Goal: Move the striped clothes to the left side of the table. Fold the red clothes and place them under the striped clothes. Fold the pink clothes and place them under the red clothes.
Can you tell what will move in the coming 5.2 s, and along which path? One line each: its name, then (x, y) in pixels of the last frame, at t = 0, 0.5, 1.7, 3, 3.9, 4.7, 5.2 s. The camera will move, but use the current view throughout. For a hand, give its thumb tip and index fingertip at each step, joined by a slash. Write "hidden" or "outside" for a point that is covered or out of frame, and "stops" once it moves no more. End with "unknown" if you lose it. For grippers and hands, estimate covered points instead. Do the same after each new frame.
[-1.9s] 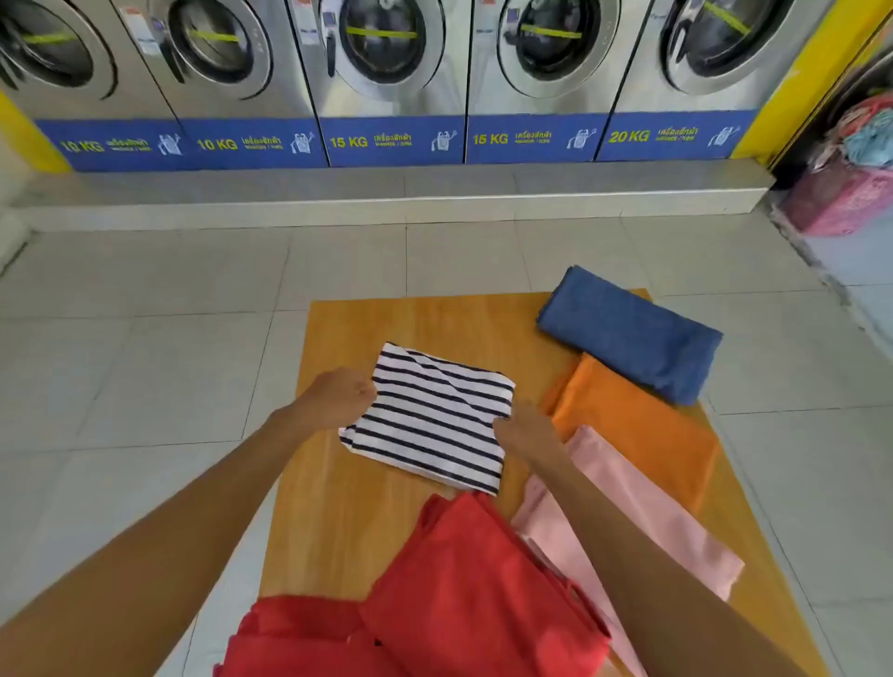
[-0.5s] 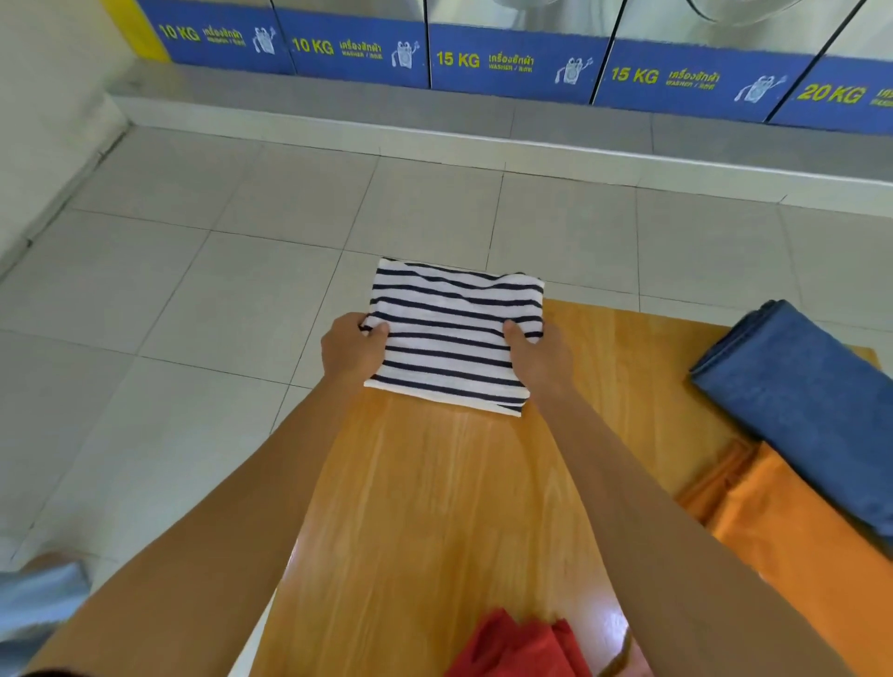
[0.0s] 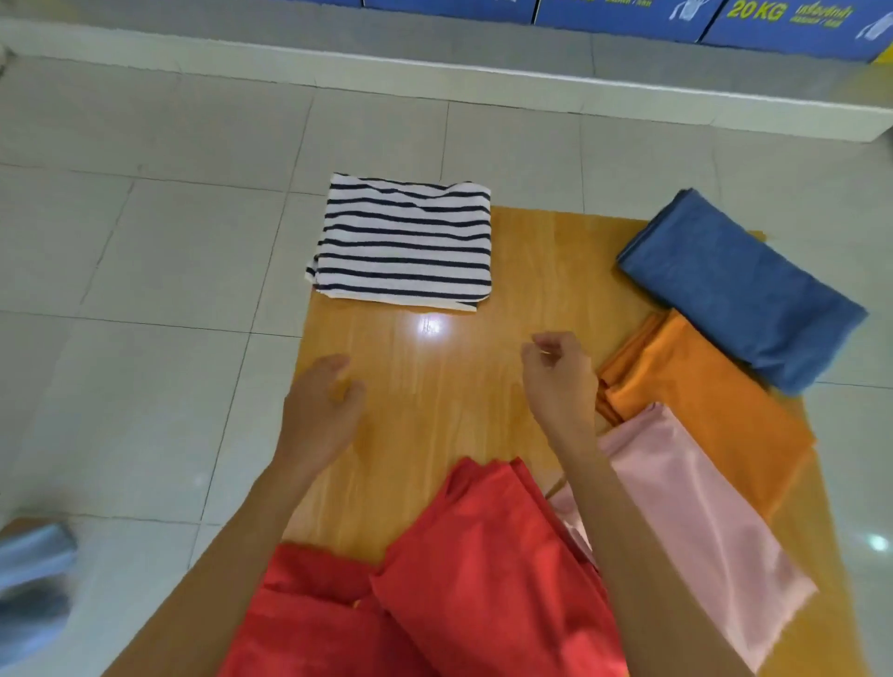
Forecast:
folded red garment: (495, 579) (504, 566) (391, 363) (383, 347) stops
folded red garment: (310, 621) (310, 621) (310, 621) outside (366, 494) (356, 510) (356, 510)
folded pink garment: (687, 530) (687, 530) (687, 530) (687, 530) (687, 530) (687, 530) (650, 526)
left hand: (361, 381)/(348, 354) (448, 558)/(426, 533) (326, 336)/(320, 369) (269, 654)/(266, 635) (323, 458)/(277, 455) (533, 569)/(505, 524) (649, 485)/(595, 456)
right hand: (531, 345)/(535, 337) (599, 641)/(623, 640) (458, 328)/(459, 350) (385, 640)/(380, 644) (438, 440)/(450, 449) (620, 581)/(612, 580) (804, 634)/outside

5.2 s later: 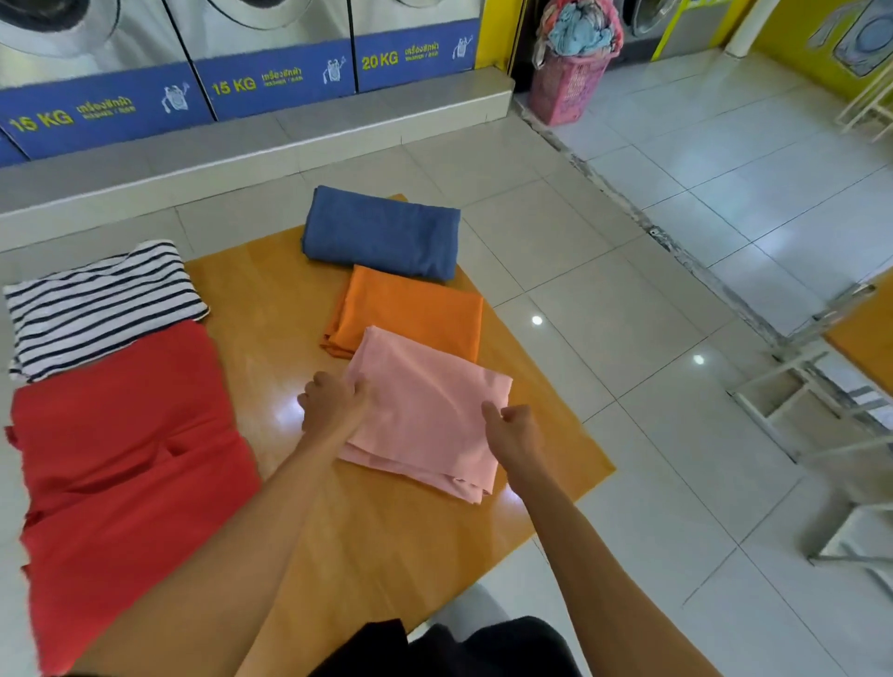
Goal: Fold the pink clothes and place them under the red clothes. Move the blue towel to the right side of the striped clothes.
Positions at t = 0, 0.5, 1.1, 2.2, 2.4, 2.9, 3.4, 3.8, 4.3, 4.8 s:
folded pink garment: (423, 412) (413, 451) (267, 612) (248, 618) (247, 619) (258, 615) stops
folded blue towel: (381, 233) (381, 233) (381, 233) (381, 233) (381, 233) (381, 233) (381, 233) (381, 233) (389, 225) (349, 226)
left hand: (364, 376)/(333, 383) (368, 434)/(371, 445) outside outside outside (83, 614)/(67, 601) (238, 375)/(237, 367) (304, 264)/(304, 272) (342, 209)/(321, 218) (297, 215)/(291, 241)
right hand: (488, 401)/(501, 422) (454, 412)/(470, 412) (280, 600)/(293, 552) (236, 643)/(279, 595) (241, 641)/(278, 603) (265, 559)/(277, 548) (293, 374)/(306, 359) (407, 254)/(420, 252) (427, 226)/(440, 253) (381, 198)/(398, 209)

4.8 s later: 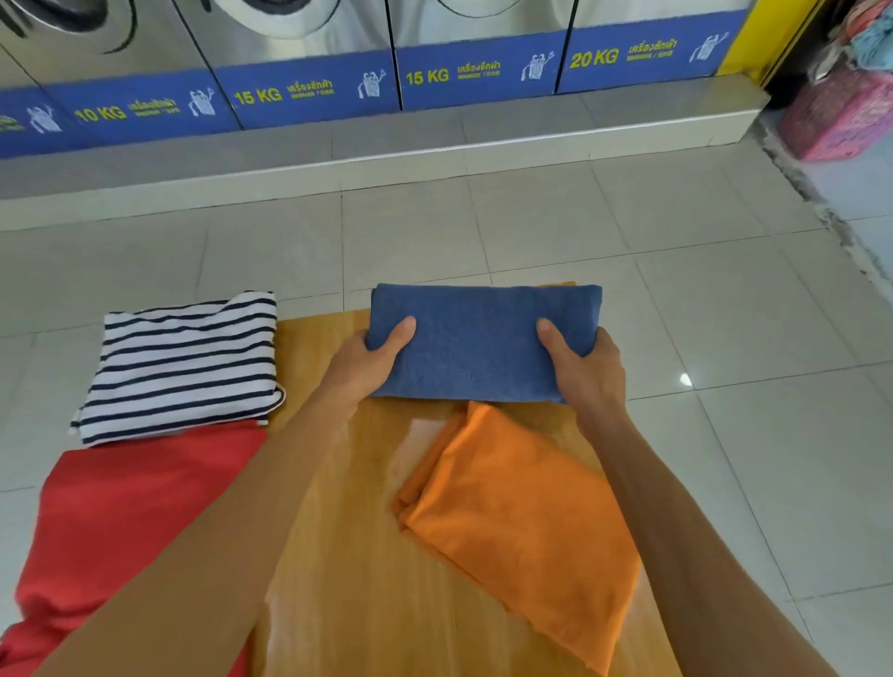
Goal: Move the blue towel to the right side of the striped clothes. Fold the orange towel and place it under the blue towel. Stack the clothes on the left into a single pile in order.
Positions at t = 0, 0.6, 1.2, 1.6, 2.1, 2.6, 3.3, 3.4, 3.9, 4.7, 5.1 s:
folded blue towel: (483, 342) (369, 337) stops
folded orange towel: (523, 528) (523, 528) (522, 512) (508, 553) (385, 484) (379, 468) stops
left hand: (415, 319)/(401, 339) (302, 321)/(267, 360) (478, 469)/(444, 442) (443, 502)/(422, 522) (278, 475)/(287, 503) (284, 471)/(282, 485) outside/(73, 659) outside outside (51, 502)/(74, 504) (62, 487)/(88, 507)
right hand: (542, 321)/(562, 330) (412, 313)/(450, 320) (531, 530)/(581, 505) (577, 549)/(588, 576) (449, 449)/(464, 438) (434, 435)/(453, 424) (244, 659)/(252, 626) outside/(184, 673) outside (193, 489)/(242, 489) (185, 479)/(229, 469)

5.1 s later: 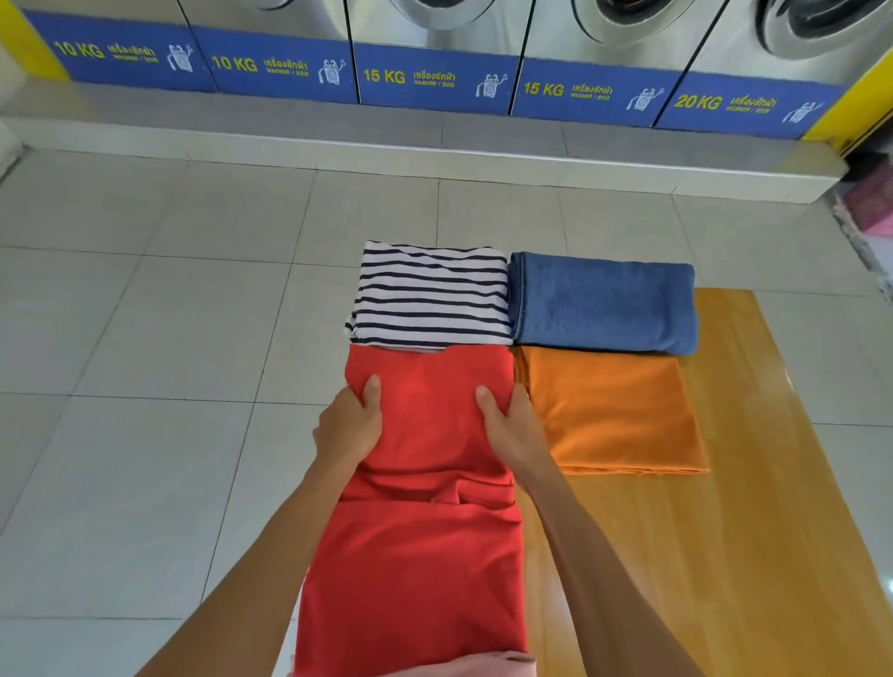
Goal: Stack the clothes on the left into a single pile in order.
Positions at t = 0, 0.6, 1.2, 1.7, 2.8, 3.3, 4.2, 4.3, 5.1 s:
folded red garment: (430, 412) (433, 281) (437, 272) (435, 292) (431, 330) stops
folded red garment: (414, 575) (414, 575) (414, 575) (414, 575) (420, 566) (424, 520) (435, 266) (436, 261) (432, 302)
left hand: (373, 373)/(361, 398) (360, 227)/(375, 265) (367, 224)/(373, 258) (369, 258)/(371, 286) (370, 554)/(328, 546) (368, 494)/(355, 495) (383, 232)/(367, 253) (381, 223)/(368, 242) (332, 304)/(327, 306)
right hand: (482, 384)/(494, 387) (506, 243)/(504, 268) (506, 254)/(512, 257) (498, 273)/(506, 276) (473, 526)/(482, 521) (493, 484)/(493, 473) (496, 244)/(505, 255) (499, 233)/(507, 246) (515, 322)/(532, 313)

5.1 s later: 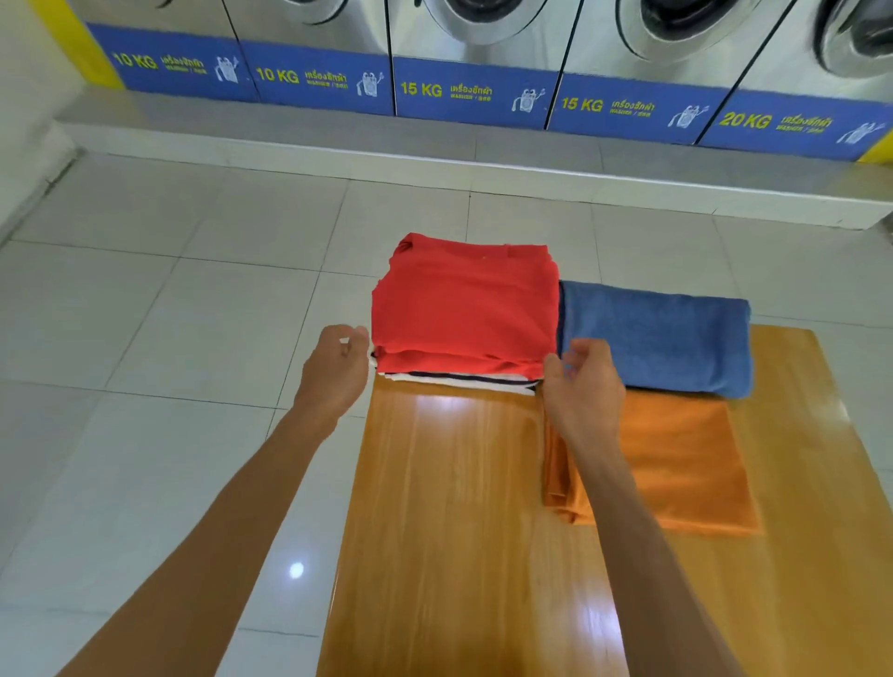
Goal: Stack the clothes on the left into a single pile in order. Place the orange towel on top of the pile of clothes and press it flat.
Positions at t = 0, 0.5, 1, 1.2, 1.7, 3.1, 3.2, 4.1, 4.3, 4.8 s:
folded pink garment: outside outside outside outside (438, 631) (470, 281) (471, 281) stops
folded orange towel: (653, 461) (653, 461) (653, 461) (653, 461) (653, 461) (653, 461) (653, 461) (634, 464) (633, 506) (582, 386)
left hand: (360, 328)/(355, 328) (326, 676)/(336, 652) outside outside (351, 580)/(354, 590) (403, 266)/(393, 278) (401, 268)/(391, 276) (597, 410)/(553, 418) (603, 441)/(560, 447) (502, 313)/(501, 324)
right hand: (553, 356)/(571, 347) (549, 670)/(559, 638) outside outside (514, 628)/(526, 599) (520, 272)/(542, 284) (541, 277)/(554, 291) (690, 457)/(742, 477) (701, 479)/(711, 501) (681, 335)/(662, 349)

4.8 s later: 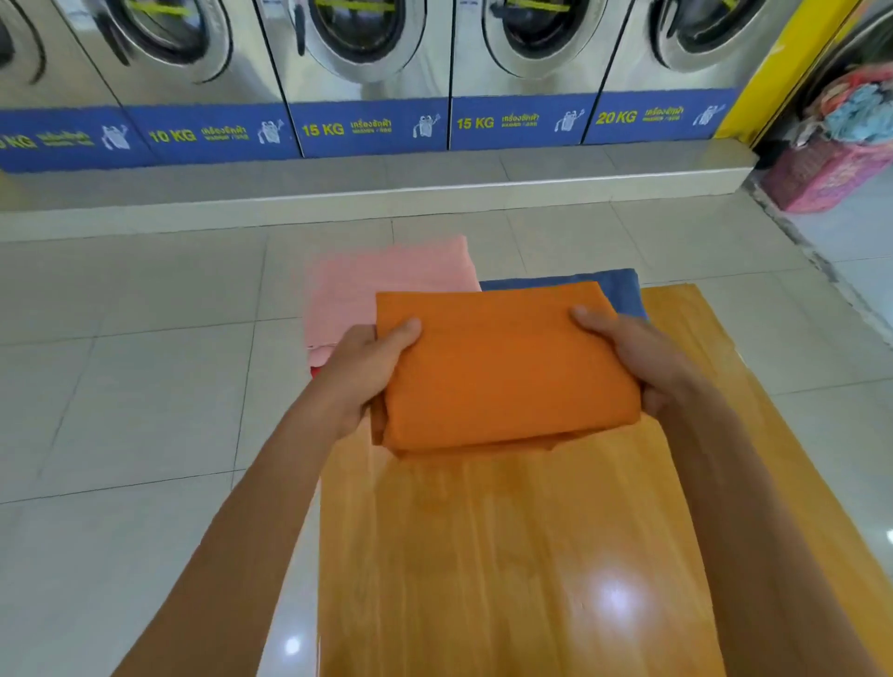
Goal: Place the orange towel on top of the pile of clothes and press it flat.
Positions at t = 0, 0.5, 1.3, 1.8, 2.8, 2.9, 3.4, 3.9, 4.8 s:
folded orange towel: (502, 368) (385, 269) (396, 294) (394, 303) (395, 307) (393, 308) (389, 305) (392, 300) (395, 315)
left hand: (419, 319)/(422, 330) (318, 231)/(308, 255) (310, 269)/(290, 259) (380, 287)/(362, 256) (302, 287)/(301, 302) (289, 295)/(293, 307) (304, 336)/(296, 332) (403, 275)/(395, 256) (416, 296)/(401, 269)
right hand: (570, 308)/(562, 323) (440, 225)/(454, 237) (461, 256)/(480, 248) (423, 270)/(434, 240) (338, 291)/(361, 256) (336, 293)/(361, 256) (322, 306)/(362, 258) (471, 293)/(482, 295) (461, 254)/(470, 270)

